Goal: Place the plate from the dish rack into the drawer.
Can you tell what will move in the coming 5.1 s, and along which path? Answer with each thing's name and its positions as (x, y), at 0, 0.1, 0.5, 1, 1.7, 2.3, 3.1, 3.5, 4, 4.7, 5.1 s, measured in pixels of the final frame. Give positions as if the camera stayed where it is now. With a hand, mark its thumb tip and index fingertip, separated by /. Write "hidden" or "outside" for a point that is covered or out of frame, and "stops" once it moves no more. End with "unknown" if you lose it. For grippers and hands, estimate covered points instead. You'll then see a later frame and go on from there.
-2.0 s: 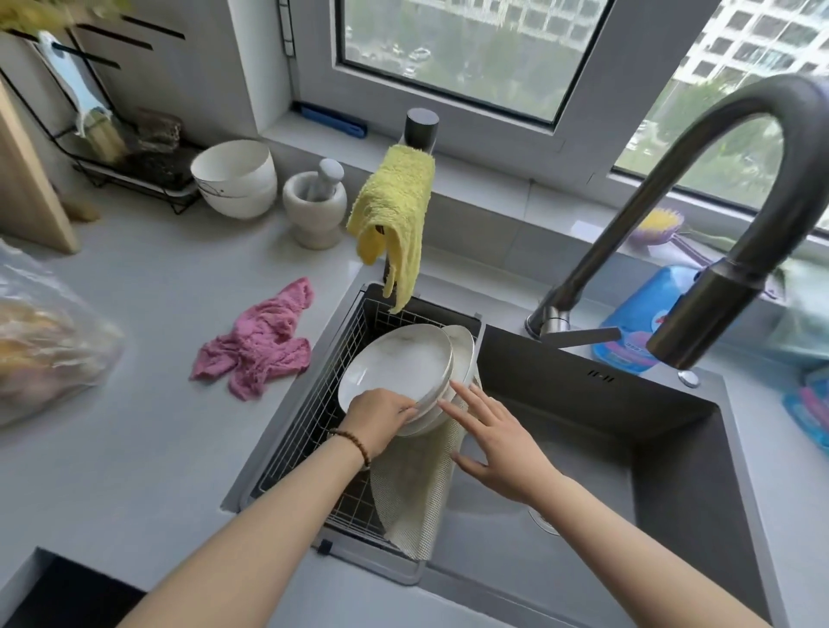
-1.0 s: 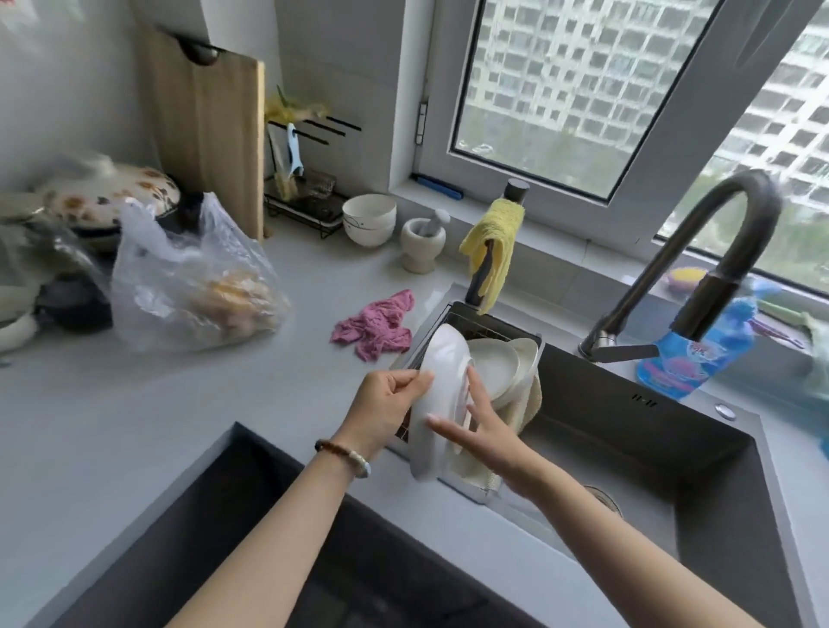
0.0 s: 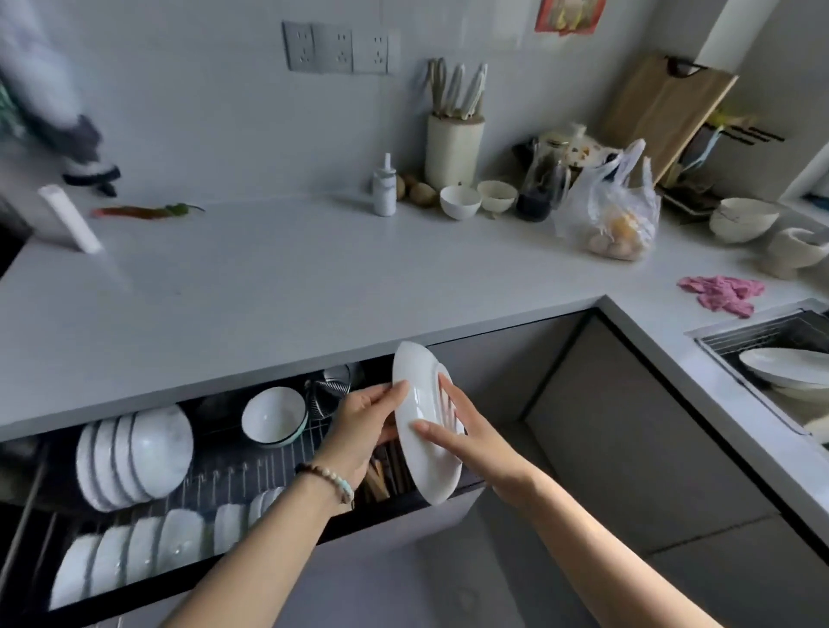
white plate: (425, 421) (372, 436) (257, 470) (224, 461) (197, 449) (185, 448) (196, 446) (198, 445) (182, 449) stops
left hand: (407, 384)/(420, 391) (337, 402)/(352, 408) (191, 440)/(209, 438) (168, 433)/(179, 431) (154, 422)/(162, 421) (145, 422)/(152, 420) (155, 435)/(160, 441) (158, 435)/(158, 427) (217, 447)/(212, 400) (662, 429)/(664, 376) (757, 387)/(757, 352)
right hand: (411, 421)/(435, 372) (340, 440)/(372, 390) (192, 468)/(240, 426) (172, 462)/(204, 432) (158, 464)/(181, 421) (145, 460)/(170, 416) (153, 467)/(172, 420) (157, 465)/(181, 422) (304, 459)/(321, 420) outside outside

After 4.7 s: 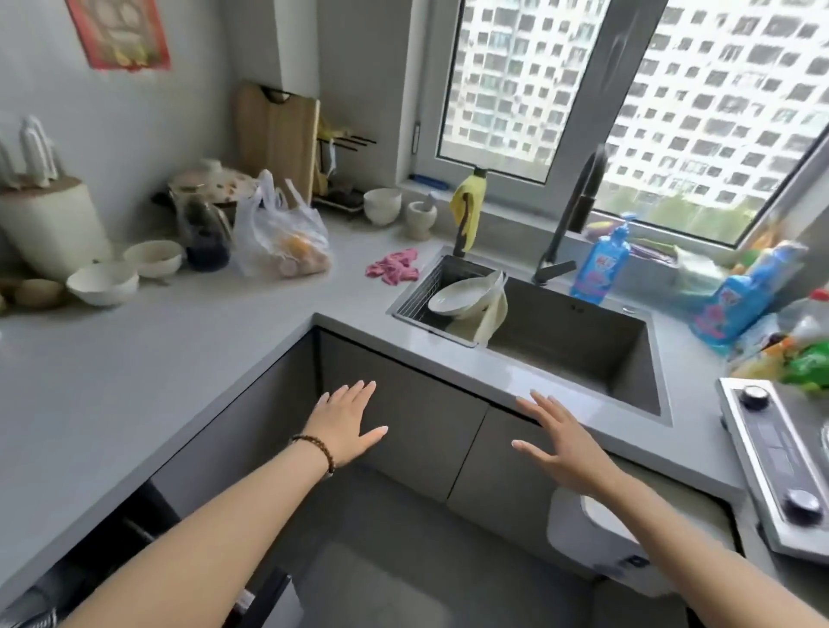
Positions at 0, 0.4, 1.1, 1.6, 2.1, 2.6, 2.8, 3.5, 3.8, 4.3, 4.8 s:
white plate: (459, 297) (459, 297) (459, 297) (459, 295) (459, 298) (461, 274) (449, 270) (310, 316) (124, 507) outside outside
left hand: (388, 421)/(372, 374) (434, 336)/(425, 309) (459, 297)/(450, 285) (467, 305)/(456, 312) (446, 310)/(462, 305) (461, 272)/(453, 280) (454, 256)/(446, 260) (292, 290)/(305, 311) (62, 506)/(99, 504) outside outside
right hand: (511, 440)/(515, 393) (507, 342)/(514, 315) (494, 289)/(497, 272) (476, 293)/(488, 275) (473, 293)/(488, 272) (479, 271)/(493, 269) (478, 270)/(494, 268) (316, 323)/(313, 280) (120, 546)/(115, 444) outside outside

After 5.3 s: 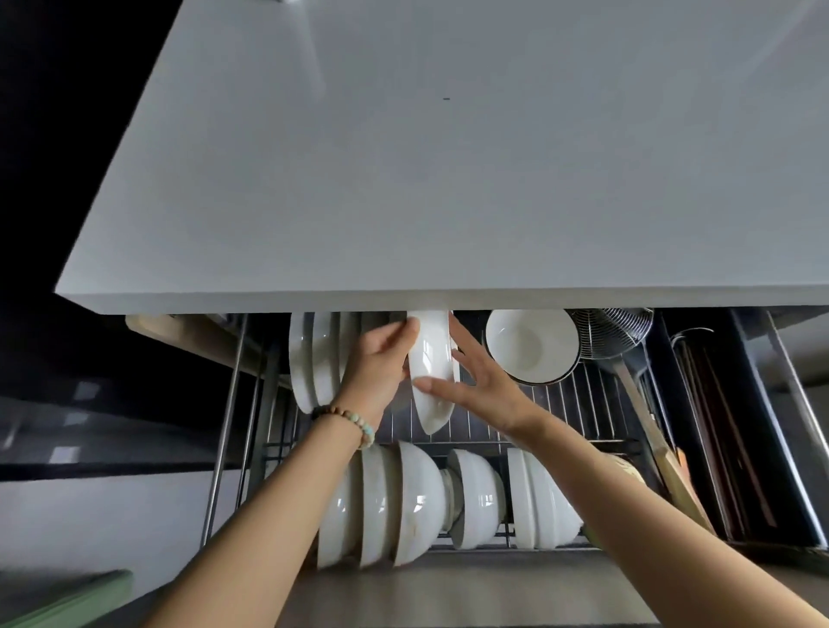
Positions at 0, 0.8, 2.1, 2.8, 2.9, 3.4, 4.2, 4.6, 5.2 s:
left hand: (419, 318)/(429, 337) (412, 330)/(425, 331) outside unknown
right hand: (424, 386)/(436, 318) (408, 373)/(419, 310) outside unknown

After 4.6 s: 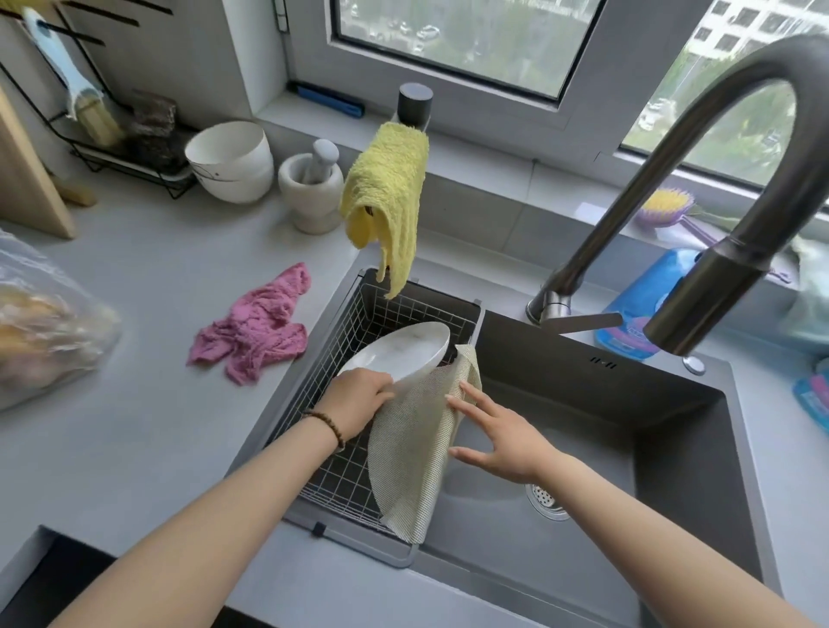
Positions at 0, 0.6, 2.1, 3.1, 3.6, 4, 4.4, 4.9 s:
white plate: (395, 357) (358, 435) hidden hidden hidden hidden hidden hidden
left hand: (394, 388)/(380, 400) (333, 448)/(347, 444) unknown
right hand: (448, 450)/(444, 395) (359, 515)/(381, 399) unknown

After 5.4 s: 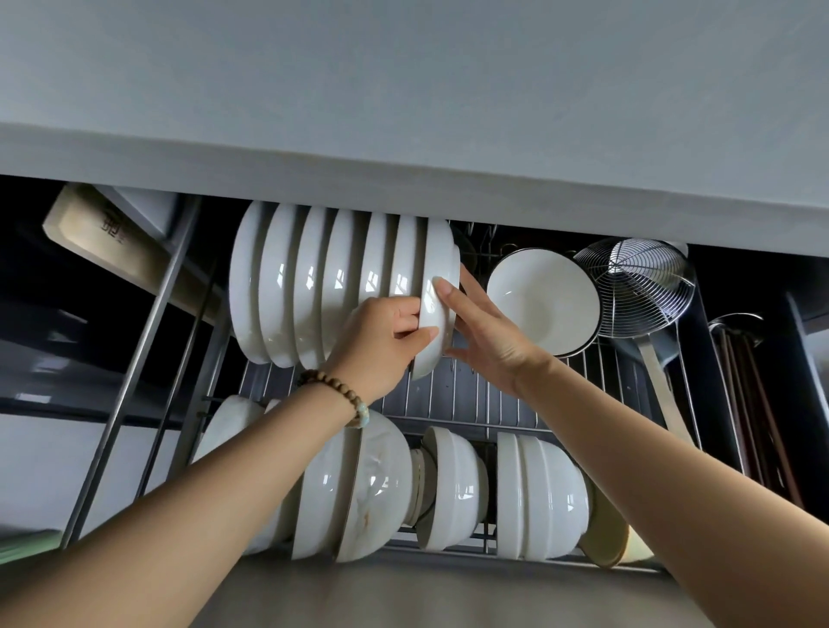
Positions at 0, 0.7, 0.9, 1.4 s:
left hand: (433, 326)/(439, 322) (398, 382)/(374, 316) (364, 576)/(359, 411) outside/(312, 599)
right hand: (433, 289)/(427, 261) (483, 406)/(475, 329) outside/(503, 449) outside

